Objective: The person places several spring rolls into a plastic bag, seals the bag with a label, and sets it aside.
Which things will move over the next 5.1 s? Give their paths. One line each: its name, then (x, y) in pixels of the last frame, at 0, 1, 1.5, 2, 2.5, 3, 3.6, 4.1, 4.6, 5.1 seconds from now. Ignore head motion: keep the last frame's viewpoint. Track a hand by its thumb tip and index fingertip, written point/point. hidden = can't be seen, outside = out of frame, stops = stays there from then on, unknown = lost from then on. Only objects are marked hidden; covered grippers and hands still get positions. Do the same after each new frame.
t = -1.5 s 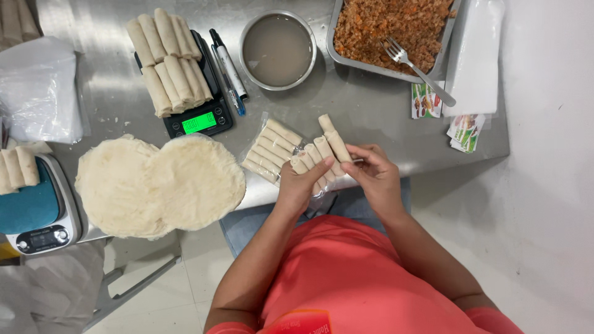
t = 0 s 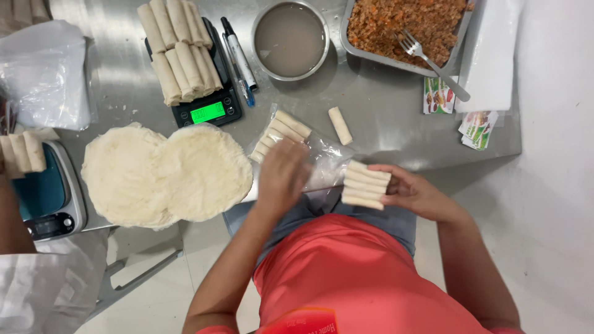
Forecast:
clear plastic bag of spring rolls: (297, 153) (301, 153) (306, 152) (297, 147) (302, 139) (304, 141) (301, 140) (305, 144) (306, 154) (299, 152)
handful of spring rolls: (366, 186) (331, 171) (320, 162) hidden hidden hidden hidden hidden hidden hidden
single spring roll: (340, 125) (340, 125) (340, 125) (340, 125) (354, 127) (337, 183) hidden hidden hidden hidden
left hand: (307, 167)/(305, 146) (285, 145)/(277, 117) (288, 148)/(268, 121) (316, 171)/(323, 149) (311, 167)/(321, 148) (324, 188)/(317, 184) (318, 193)/(318, 190) (297, 146)/(304, 129) (328, 169)/(329, 145) (338, 160)/(346, 135)
right hand: (379, 199)/(368, 165) (337, 194)/(343, 156) (327, 181)/(335, 146) (329, 169)/(339, 146) (353, 134)/(358, 127) (351, 186)/(345, 178) (313, 181)/(326, 165) (357, 181)/(360, 171) (357, 164)/(349, 161) (410, 125)/(413, 114)

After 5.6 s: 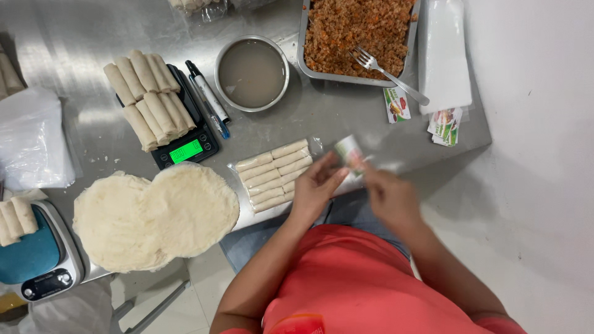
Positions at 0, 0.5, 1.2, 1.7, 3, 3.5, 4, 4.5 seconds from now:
clear plastic bag of spring rolls: (277, 175) (277, 175) (275, 177) (274, 176) (235, 107) outside outside outside
colorful printed label: (350, 152) (346, 151) (298, 169) (288, 174) hidden outside stops
left hand: (339, 171)/(329, 159) (307, 184)/(294, 169) (272, 182)/(265, 162) (279, 184)/(270, 161) (249, 185)/(244, 172) (250, 185)/(250, 175) (252, 183)/(249, 173) (273, 171)/(274, 162)
right hand: (369, 179)/(364, 169) (354, 154)/(353, 154) (314, 165)/(308, 164) (301, 170)/(298, 169) (261, 91)/(264, 92) (208, 2)/(198, 3) (338, 71)/(335, 64) (437, 118)/(438, 115)

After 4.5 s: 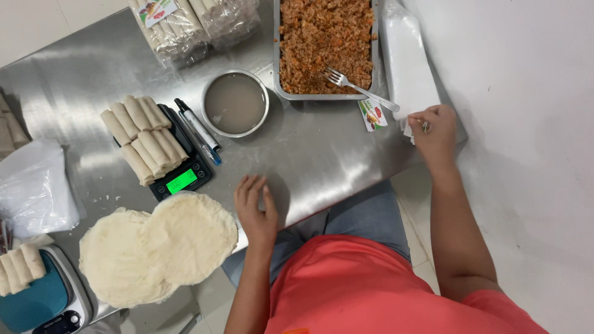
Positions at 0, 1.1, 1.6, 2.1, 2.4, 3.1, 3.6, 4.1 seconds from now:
clear plastic bag: (411, 74) (295, 212) (276, 231) (282, 234) (297, 221) (285, 222) (249, 212) (236, 211)
left hand: (264, 188)/(264, 179) (288, 216)/(290, 204) (279, 215)/(279, 213) (287, 232)/(278, 220) (306, 233)/(294, 220) (339, 258)/(350, 225) (318, 225)/(333, 208) (263, 213)/(262, 188)
right hand: (412, 120)/(413, 116) (299, 189)/(299, 188) (284, 208)/(283, 207) (308, 221)/(290, 228) (303, 221)/(295, 222) (316, 249)/(302, 234) (283, 191)/(255, 179) (281, 184)/(269, 182)

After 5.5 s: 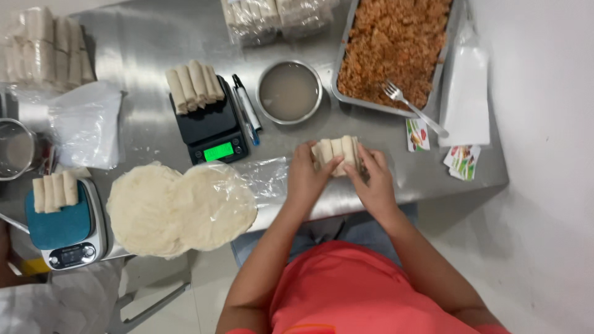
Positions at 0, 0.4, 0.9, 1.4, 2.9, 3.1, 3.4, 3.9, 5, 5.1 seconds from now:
handful of spring rolls: hidden hidden (310, 190) (296, 190) (307, 195) (306, 197) (302, 195) (313, 187) (324, 192) (311, 186)
left hand: (337, 161)/(311, 146) (321, 165)/(310, 148) (315, 196)/(307, 180) (306, 174)/(311, 166) (318, 183)/(324, 178) (317, 186)/(323, 181) (311, 181)/(317, 175) (327, 174)/(328, 166) (353, 188)/(343, 190) (326, 175)/(320, 194)
right hand: (347, 169)/(362, 146) (357, 170)/(362, 152) (318, 203)/(321, 182) (330, 178)/(338, 161) unknown

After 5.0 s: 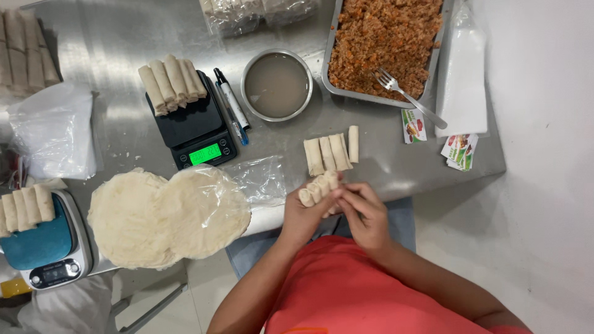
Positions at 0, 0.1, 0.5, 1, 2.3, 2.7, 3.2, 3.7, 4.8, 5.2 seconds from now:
clear plastic bag: (242, 187) (242, 187) (242, 187) (242, 187) (263, 179) (264, 187) (267, 182) (278, 170) (291, 194) (293, 196)
handful of spring rolls: (320, 191) (306, 186) (307, 191) (308, 198) (306, 206) (305, 207) (275, 204) (281, 171) (277, 190) (265, 192)
left hand: (351, 186)/(340, 189) (321, 174)/(316, 194) (329, 176)/(324, 192) (333, 184)/(332, 185) (309, 213)/(304, 200) (311, 209)/(309, 198) (316, 206)/(309, 192) (329, 207)/(326, 198) (265, 210)/(269, 216) (289, 219)/(297, 227)
right hand: (337, 200)/(333, 189) (348, 176)/(344, 174) (347, 176)/(350, 160) (332, 202)/(328, 175) (314, 229)/(318, 189) (311, 223)/(304, 185) (310, 220)/(312, 185) (307, 193)/(312, 162) (294, 204)/(300, 169) (308, 215)/(307, 195)

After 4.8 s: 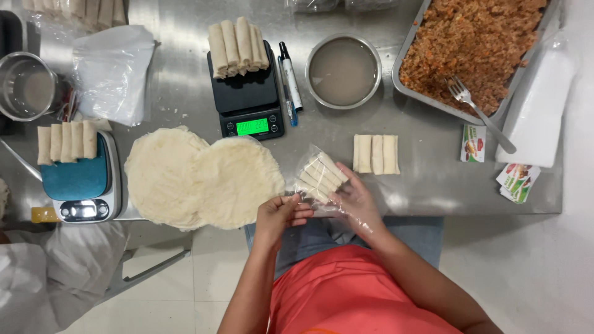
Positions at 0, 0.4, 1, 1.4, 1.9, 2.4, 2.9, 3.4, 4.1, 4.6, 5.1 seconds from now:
handful of spring rolls: (321, 177) (315, 176) (315, 176) (317, 159) (319, 158) (319, 158) (319, 158) (319, 158) (314, 154) (314, 166) (314, 166)
single spring roll: hidden hidden hidden hidden (363, 158) (357, 221) (311, 192) (301, 183) stops
small bunch of spring rolls: hidden hidden hidden hidden hidden hidden hidden hidden hidden (378, 152) (379, 167)
left hand: (298, 195)/(300, 203) (320, 210)/(324, 220) (349, 228)/(347, 239) (299, 165)/(285, 179) (363, 160)/(353, 119) (319, 214)/(326, 223) (342, 217)/(339, 220) (326, 205)/(321, 215) (335, 187)/(350, 166) (379, 160)/(362, 133) (377, 177)/(373, 160)
right hand: (328, 196)/(341, 162) (343, 210)/(346, 190) (333, 226)/(341, 177) (317, 199)/(313, 187) (398, 207)/(394, 205) (369, 226)/(363, 217) (324, 207)/(326, 200) (335, 207)/(329, 196) (348, 206)/(341, 185) (377, 167)/(396, 146) (387, 181)/(395, 163)

